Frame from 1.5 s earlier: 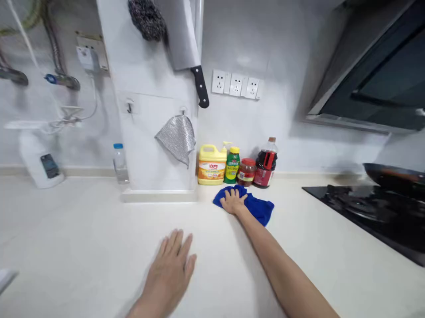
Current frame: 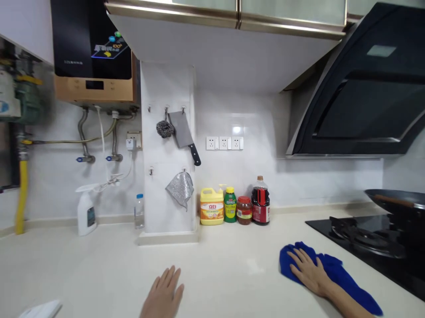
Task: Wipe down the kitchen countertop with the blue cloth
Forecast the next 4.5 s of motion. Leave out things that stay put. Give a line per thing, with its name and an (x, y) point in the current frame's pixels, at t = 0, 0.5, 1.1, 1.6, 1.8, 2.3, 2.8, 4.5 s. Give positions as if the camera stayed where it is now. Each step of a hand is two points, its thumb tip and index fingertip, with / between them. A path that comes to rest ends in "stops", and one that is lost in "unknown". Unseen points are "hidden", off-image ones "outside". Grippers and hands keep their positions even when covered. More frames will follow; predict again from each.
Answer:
blue cloth: (322, 272) (264, 244) (233, 279) (279, 310) (306, 296) (283, 256) (236, 251) (340, 253)
left hand: (182, 286)/(178, 270) (184, 286)/(180, 269) (175, 288)/(177, 270) (173, 288)/(176, 271) (174, 288)/(177, 271) stops
right hand: (290, 264)/(287, 253) (236, 239)/(240, 231) (208, 301)/(203, 277) outside (286, 316)/(271, 291) (254, 249)/(256, 240) (213, 258)/(212, 246) (311, 242)/(315, 237)

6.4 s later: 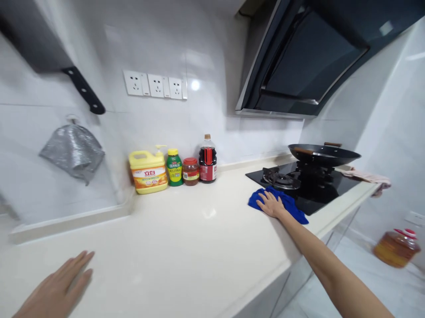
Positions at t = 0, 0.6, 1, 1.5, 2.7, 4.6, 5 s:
blue cloth: (278, 203) (265, 213) (215, 200) (160, 222) (226, 219) hidden outside
right hand: (258, 201)/(260, 194) (239, 209)/(244, 202) (190, 197)/(199, 191) (130, 240)/(134, 224) (200, 216)/(206, 207) unknown

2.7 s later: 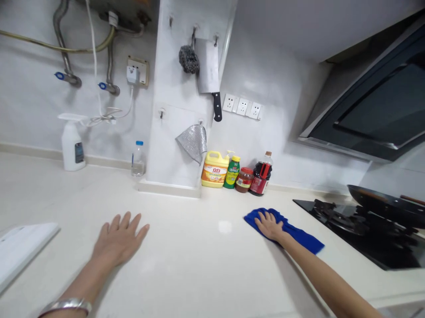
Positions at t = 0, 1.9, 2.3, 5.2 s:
blue cloth: (282, 230) hidden (153, 269) (372, 278)

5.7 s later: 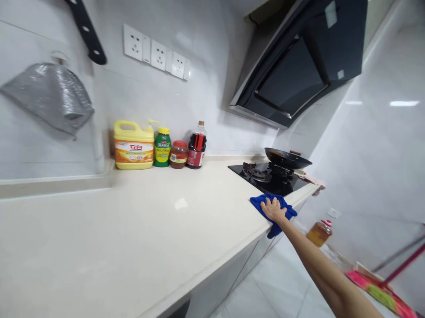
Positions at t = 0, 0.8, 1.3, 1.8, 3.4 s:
blue cloth: (274, 210) (168, 219) outside outside (214, 216)
right hand: (263, 202)/(267, 199) (127, 222)/(140, 206) outside outside (195, 223)/(192, 209)

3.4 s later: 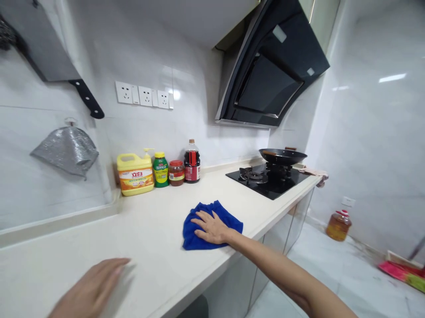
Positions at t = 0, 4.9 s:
blue cloth: (211, 225) outside
left hand: (115, 273)/(128, 265) outside

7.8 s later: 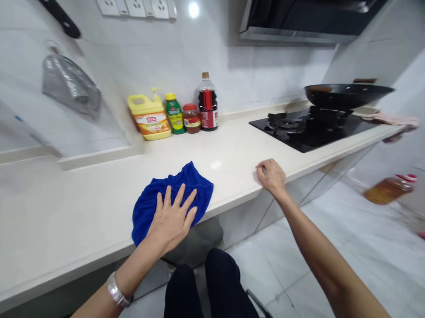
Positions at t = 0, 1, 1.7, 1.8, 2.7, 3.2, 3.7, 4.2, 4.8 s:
blue cloth: (173, 203) (184, 195) (224, 182) (219, 181) (286, 160) (267, 159) (182, 189) (274, 169) (239, 187)
left hand: (195, 211)/(195, 192) (195, 215)/(202, 193) (222, 171)/(219, 159) (196, 161)/(197, 154) (167, 168)/(172, 167) (169, 168)/(175, 166) (147, 164)/(152, 161) (151, 167)/(156, 165) (155, 165)/(162, 162)
right hand: (261, 168)/(258, 169) (270, 162)/(263, 162) (268, 164)/(263, 156) (250, 169)/(244, 160) (277, 162)/(277, 154) (247, 161)/(253, 151) (165, 212)/(168, 191) (269, 175)/(267, 169) (227, 192)/(225, 181)

